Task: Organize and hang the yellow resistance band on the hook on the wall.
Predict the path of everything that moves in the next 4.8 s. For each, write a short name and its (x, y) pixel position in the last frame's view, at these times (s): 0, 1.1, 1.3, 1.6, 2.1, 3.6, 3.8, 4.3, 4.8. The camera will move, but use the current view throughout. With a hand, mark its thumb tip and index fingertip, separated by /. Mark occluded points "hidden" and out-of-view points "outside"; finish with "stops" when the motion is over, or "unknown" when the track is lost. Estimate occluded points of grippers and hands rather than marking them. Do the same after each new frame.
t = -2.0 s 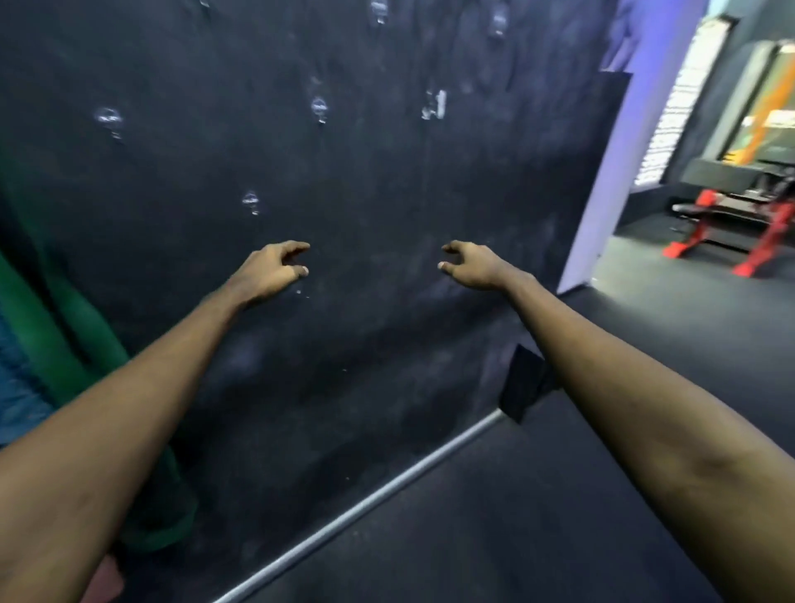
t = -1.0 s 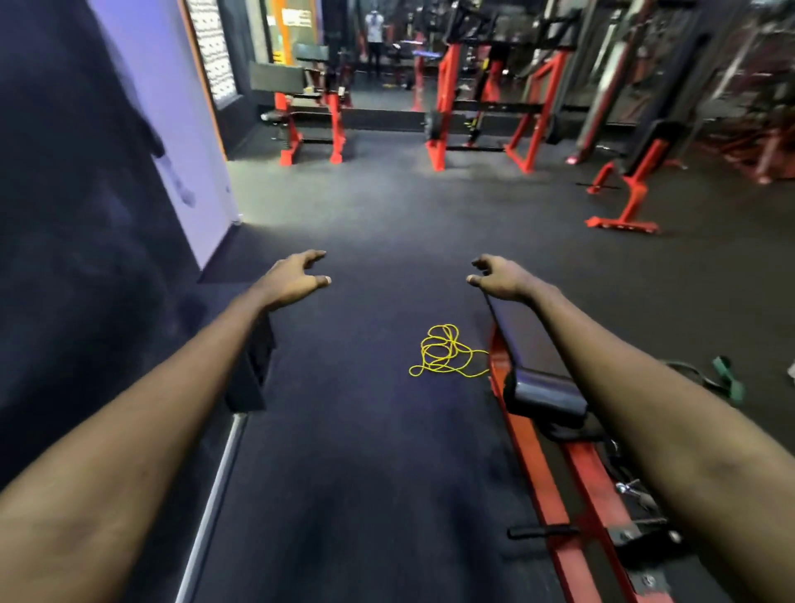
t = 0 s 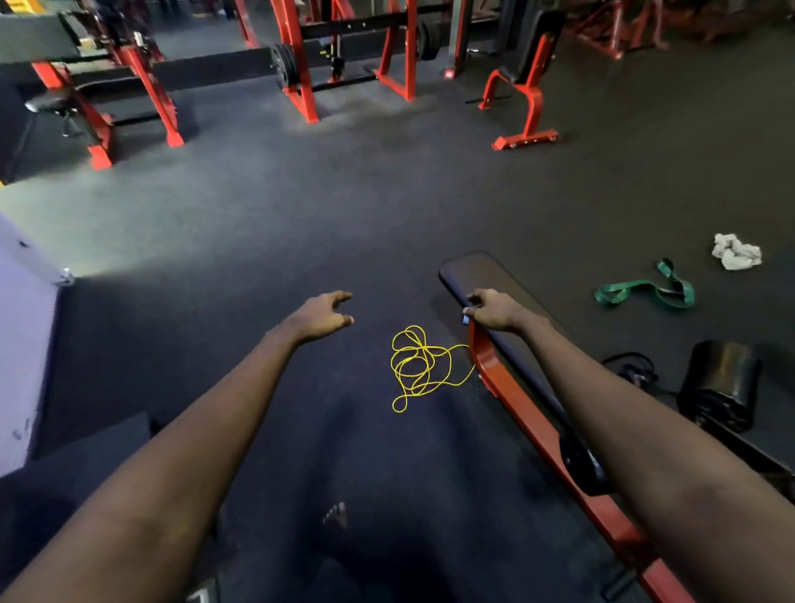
yellow resistance band: (420, 364) (420, 364) (420, 364) (420, 364) (420, 364) (415, 310) (409, 275) (406, 316) (406, 349)
yellow resistance band: (416, 364) (416, 364) (416, 364) (416, 364) (416, 364) (417, 310) (409, 282) (406, 318) (406, 352)
left hand: (350, 319)/(349, 295) (363, 220)/(371, 217) (370, 220)/(380, 220) (372, 226)/(382, 230) (380, 274)/(389, 279) (378, 299)/(386, 305) (379, 291)/(385, 297) (364, 284)/(369, 288) (367, 301)/(373, 305)
right hand: (466, 310)/(470, 299) (420, 265)/(424, 273) (409, 271)/(410, 279) (392, 275)/(390, 282) (379, 314)/(375, 316) (379, 300)/(372, 303) (377, 264)/(371, 264) (376, 303)/(372, 300) (377, 327)/(379, 327)

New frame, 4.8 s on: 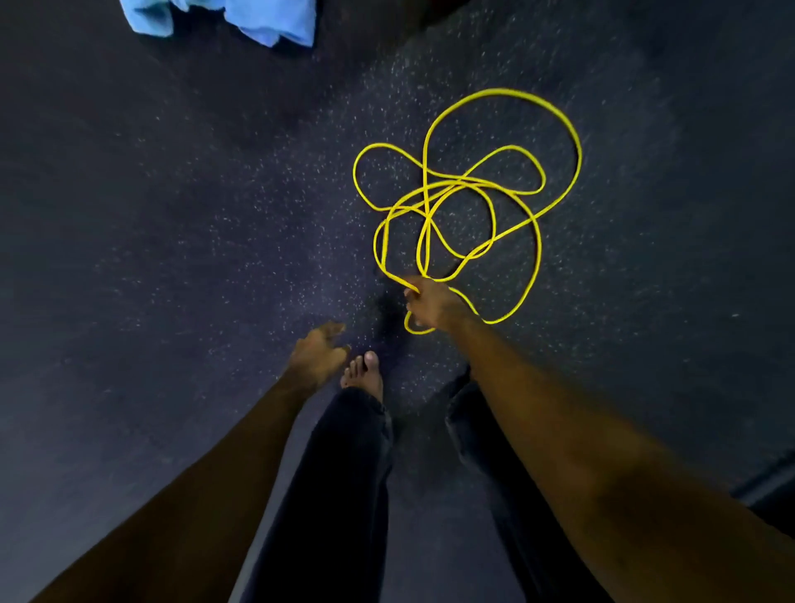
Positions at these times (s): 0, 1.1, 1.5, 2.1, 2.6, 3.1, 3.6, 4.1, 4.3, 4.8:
yellow resistance band: (453, 205) (570, 180) hidden hidden hidden hidden hidden hidden hidden hidden
yellow resistance band: (435, 211) (542, 193) hidden hidden hidden hidden hidden hidden hidden hidden
left hand: (345, 350)/(341, 329) (376, 371)/(374, 320) unknown
right hand: (411, 301)/(402, 295) (583, 247)/(571, 254) unknown

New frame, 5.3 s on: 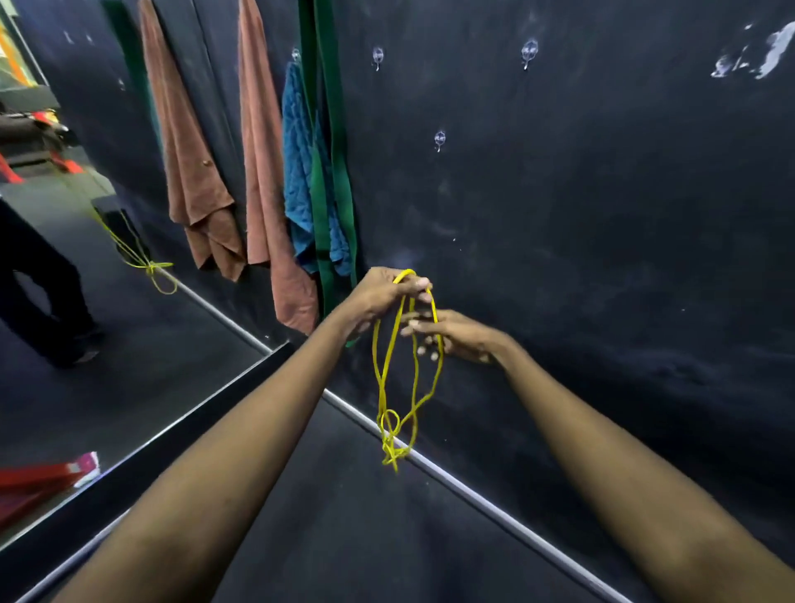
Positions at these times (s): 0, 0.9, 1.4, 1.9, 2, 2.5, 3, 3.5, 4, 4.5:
yellow resistance band: (412, 373) (402, 303) (397, 318) (382, 347) (373, 339) (370, 301) (374, 300) (363, 290) (406, 321) (378, 291)
yellow resistance band: (384, 373) (294, 328) (272, 312) (249, 295) (273, 304) (357, 328) (343, 327) (319, 294) (279, 311) (323, 312)
left hand: (424, 285)/(423, 294) (266, 245)/(268, 257) unknown
right hand: (408, 323)/(400, 322) (412, 211)/(412, 224) (413, 267)/(422, 271) (407, 294)/(411, 296) (386, 286)/(390, 287) (384, 227)/(385, 250) (356, 285)/(373, 286) (379, 260)/(372, 271) (397, 272)/(391, 272) (388, 257)/(382, 250)

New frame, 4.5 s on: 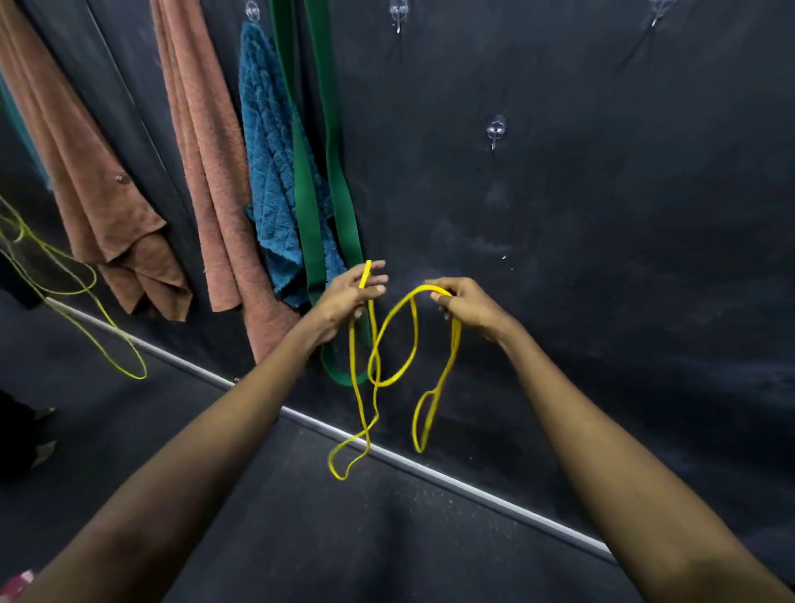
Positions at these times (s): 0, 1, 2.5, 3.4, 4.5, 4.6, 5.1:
yellow resistance band: (429, 342) (428, 355) (446, 325) (415, 297) (464, 385) (491, 376) (416, 343)
yellow resistance band: (361, 385) (337, 376) (396, 362) (386, 383) (300, 390) (329, 371) (407, 405)
left hand: (383, 290)/(381, 266) (382, 286)/(381, 264) (433, 239)/(438, 247) (400, 197)/(407, 206) (354, 274)/(343, 261) (387, 286)/(376, 263) (428, 252)/(423, 241)
right hand: (434, 296)/(422, 286) (427, 299)/(427, 297) (446, 304)/(441, 303) (422, 341)/(426, 343) (408, 311)/(412, 315) (410, 305)/(408, 308) (436, 256)/(440, 258)

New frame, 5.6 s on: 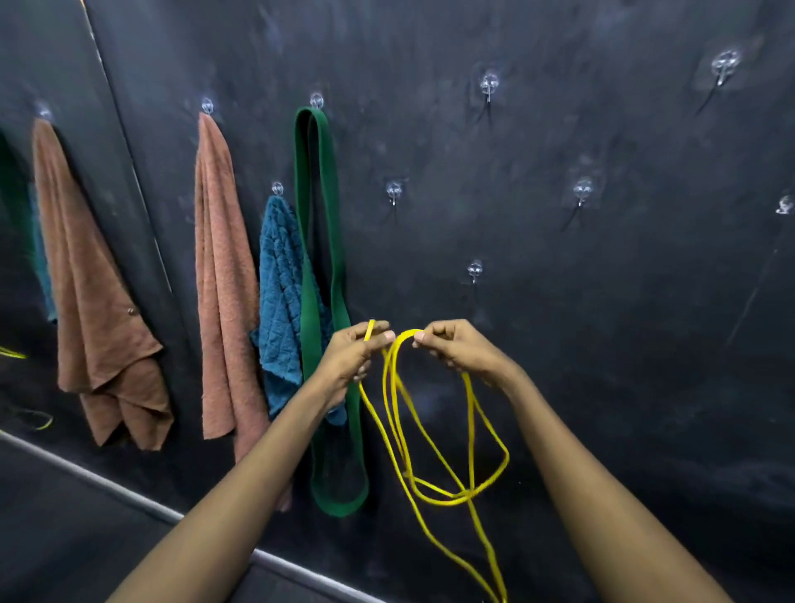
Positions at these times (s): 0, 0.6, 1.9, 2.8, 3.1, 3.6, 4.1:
yellow resistance band: (441, 429) (395, 326) (381, 296) (387, 313) stops
yellow resistance band: (416, 491) (310, 363) (338, 336) (342, 436) (329, 482) (342, 423) (341, 542)
left hand: (391, 335)/(387, 330) (360, 241)/(366, 243) (379, 219)/(382, 215) (331, 259)/(330, 272) (315, 260)/(334, 268) (317, 172)/(349, 180) (341, 372)/(350, 346)
right hand: (417, 334)/(417, 350) (400, 202)/(400, 212) (400, 218)/(399, 201) (360, 433)/(360, 429) (388, 524)/(390, 520) (359, 548)/(366, 561) (389, 482)/(379, 484)

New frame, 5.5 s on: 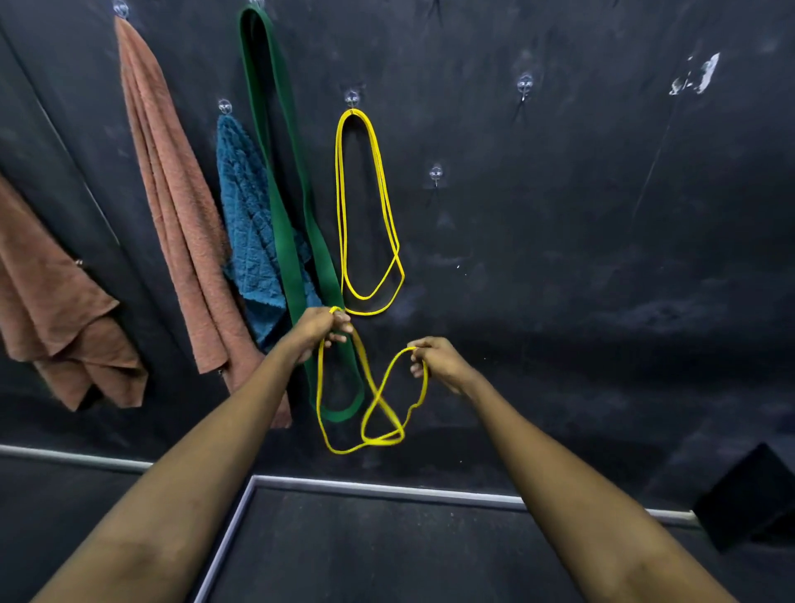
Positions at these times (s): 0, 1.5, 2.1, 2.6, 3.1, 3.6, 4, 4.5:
yellow resistance band: (370, 398) (419, 418) (427, 366) (413, 348) (384, 396) (459, 393) (436, 374) (439, 412)
left hand: (343, 323)/(351, 324) (409, 361)/(407, 374) (411, 291)/(415, 294) (372, 245)/(375, 250) (337, 340)/(328, 336) (400, 337)/(406, 340) (393, 348)/(402, 342) (423, 324)/(425, 328)
right hand: (418, 357)/(414, 349) (423, 334)/(422, 336) (440, 342)/(424, 334) (418, 394)/(424, 405) (418, 348)/(423, 358) (427, 357)/(436, 369) (456, 347)/(468, 356) (441, 357)/(440, 348)

